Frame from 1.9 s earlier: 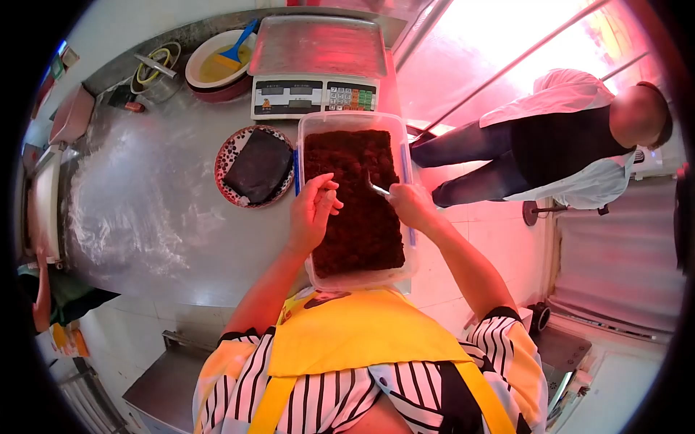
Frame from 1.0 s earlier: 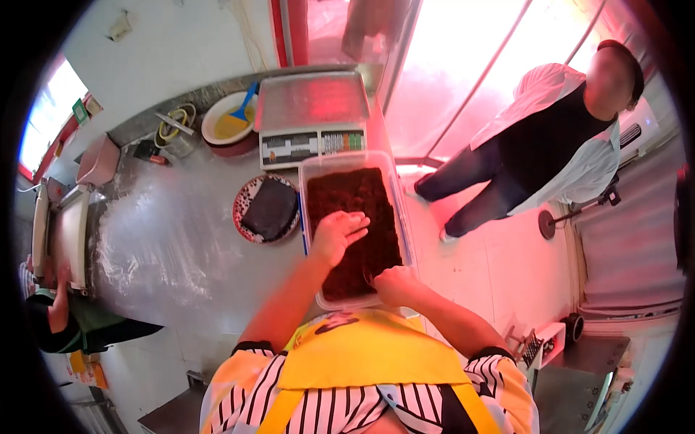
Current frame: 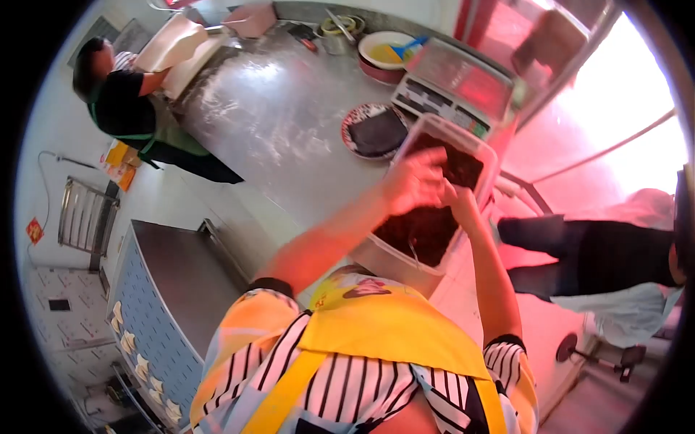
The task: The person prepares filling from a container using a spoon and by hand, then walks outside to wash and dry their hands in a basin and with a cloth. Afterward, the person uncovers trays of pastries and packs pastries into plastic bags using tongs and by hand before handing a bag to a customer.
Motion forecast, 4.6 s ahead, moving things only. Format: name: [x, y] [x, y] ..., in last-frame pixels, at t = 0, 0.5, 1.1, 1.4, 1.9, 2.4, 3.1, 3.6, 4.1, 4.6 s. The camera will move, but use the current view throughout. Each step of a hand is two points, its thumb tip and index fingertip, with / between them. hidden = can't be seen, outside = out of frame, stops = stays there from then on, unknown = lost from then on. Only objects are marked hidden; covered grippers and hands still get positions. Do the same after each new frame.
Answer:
left hand: [436, 171]/[447, 161] [426, 191]/[434, 177] [428, 248]/[442, 253] [420, 233]/[439, 248] [356, 200]/[419, 211] [367, 200]/[427, 216] [359, 222]/[349, 194] [306, 180]/[286, 155] [264, 141]/[231, 122] [309, 131]/[287, 100]
right hand: [439, 188]/[438, 192] [422, 196]/[419, 179] [410, 255]/[416, 240] [411, 241]/[418, 233] [441, 193]/[442, 189] [402, 215]/[404, 220] [373, 187]/[359, 150] [403, 215]/[406, 208] [398, 213]/[402, 203] [405, 211]/[411, 206]

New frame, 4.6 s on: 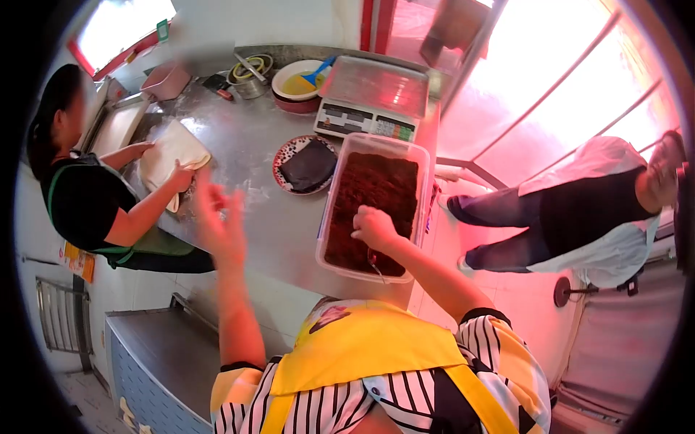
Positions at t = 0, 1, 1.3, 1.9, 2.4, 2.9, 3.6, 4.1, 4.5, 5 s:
small ball of dark brown filling: hidden hidden hidden hidden [484, 297] [604, 398] [651, 332] hidden hidden hidden
clear plastic door curtain: [554, 87] [554, 87] [554, 87] [554, 87] [554, 87] [554, 87] [554, 87] [554, 87] [554, 87] [571, 80]
left hand: [240, 195]/[212, 170] [367, 230]/[365, 213] [363, 231]/[363, 217] [365, 219]/[366, 207] [478, 304]/[484, 294] [604, 400]/[604, 394] [652, 330]/[650, 333] [666, 282]/[666, 284] [651, 219]/[650, 220] [631, 175]/[628, 172]
right hand: [356, 235]/[360, 229] [309, 234]/[284, 147] [270, 224]/[243, 147] [233, 268]/[212, 205] [515, 383]/[530, 354] [537, 384]/[535, 378] [570, 342]/[568, 338] [609, 279]/[605, 278] [617, 218]/[617, 219] [588, 160]/[585, 159]

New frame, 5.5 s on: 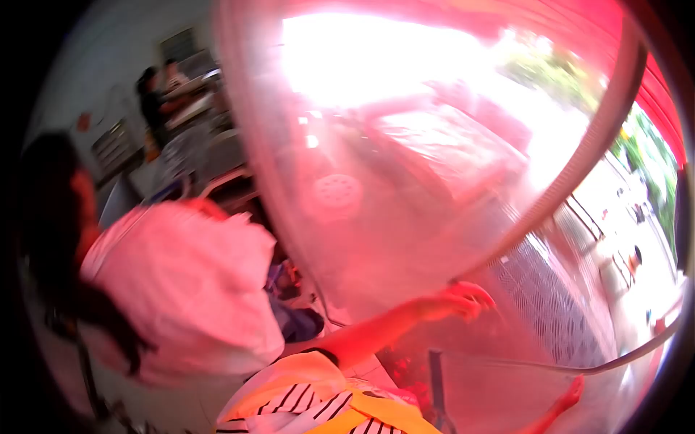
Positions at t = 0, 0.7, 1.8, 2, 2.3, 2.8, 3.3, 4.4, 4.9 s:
left hand: [477, 308]/[490, 304] [449, 200]/[451, 201] [567, 251]/[566, 251] [575, 256]/[574, 256] [620, 277]/[620, 276] [626, 270]/[625, 270] [654, 286]/[654, 286] [665, 289]/[663, 292] [654, 304]/[652, 304]
right hand: [571, 371]/[577, 368] [571, 345]/[565, 350] [597, 325]/[594, 328] [612, 314]/[610, 317] [609, 322]/[606, 328] [638, 301]/[637, 304] [643, 319]/[642, 321] [654, 319]/[653, 320] [654, 308]/[652, 310]

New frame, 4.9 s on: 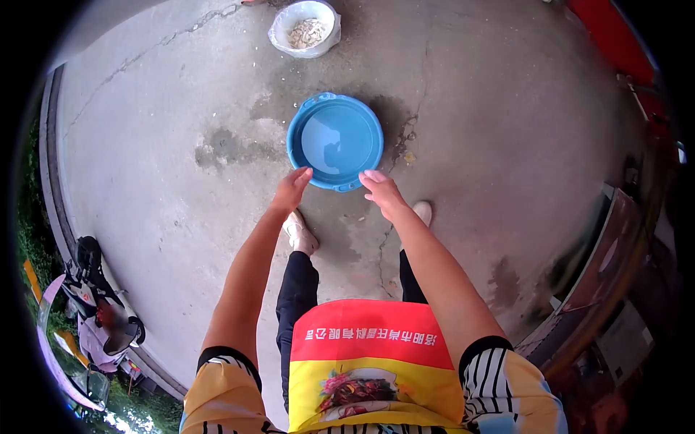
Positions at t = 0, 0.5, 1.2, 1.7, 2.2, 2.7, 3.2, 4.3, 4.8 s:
left hand: [315, 181]/[308, 174] [309, 141]/[323, 142] [325, 140]/[338, 139] [340, 159]/[345, 142] [323, 136]/[333, 137] [329, 144]/[333, 146] [429, 67]/[427, 100] unknown
right hand: [361, 173]/[367, 170] [320, 148]/[315, 143] [357, 130]/[359, 129] [348, 131]/[349, 129] [334, 138]/[330, 134] [330, 139]/[331, 147] [429, 130]/[430, 113] unknown

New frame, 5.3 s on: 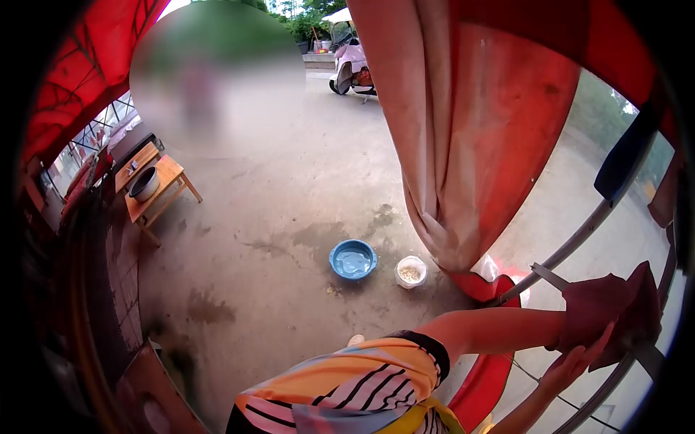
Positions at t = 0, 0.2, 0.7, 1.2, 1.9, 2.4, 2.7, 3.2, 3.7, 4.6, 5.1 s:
maroon cloth: [608, 317] [590, 348] [606, 332] [600, 335] [609, 331] [618, 358] [622, 333] [584, 328] hidden hidden hidden
left hand: [610, 359]/[620, 336] [619, 359]/[632, 345] [606, 344]/[610, 343] [661, 311]/[665, 304] [623, 352]/[634, 338] [606, 378]/[626, 335] [618, 347]/[622, 340] [528, 337]/[547, 304] [201, 308]/[201, 303] [177, 345]/[180, 354] [107, 252]/[107, 254]
right hand: [592, 345]/[613, 323] [562, 410]/[600, 384] [625, 337]/[627, 324] [607, 346]/[621, 336] [618, 348]/[632, 336] [615, 355]/[630, 345] [607, 351]/[619, 338] [516, 393]/[517, 382] [298, 286]/[306, 285] [188, 228]/[192, 225] [153, 222]/[160, 223]

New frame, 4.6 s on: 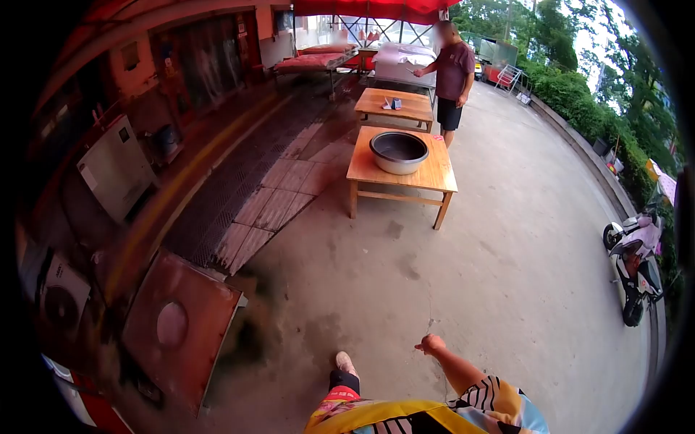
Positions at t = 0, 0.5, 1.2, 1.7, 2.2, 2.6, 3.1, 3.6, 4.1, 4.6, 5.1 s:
left hand: [261, 430]/[254, 432] [276, 210]/[274, 209] [243, 197]/[242, 204] [282, 113]/[280, 117] [270, 117]/[267, 120] [323, 72]/[323, 70] unknown
right hand: [415, 349]/[423, 349] [377, 250]/[384, 263] [316, 151]/[322, 159] [338, 134]/[343, 139] [330, 92]/[331, 94] [355, 97]/[357, 99] unknown

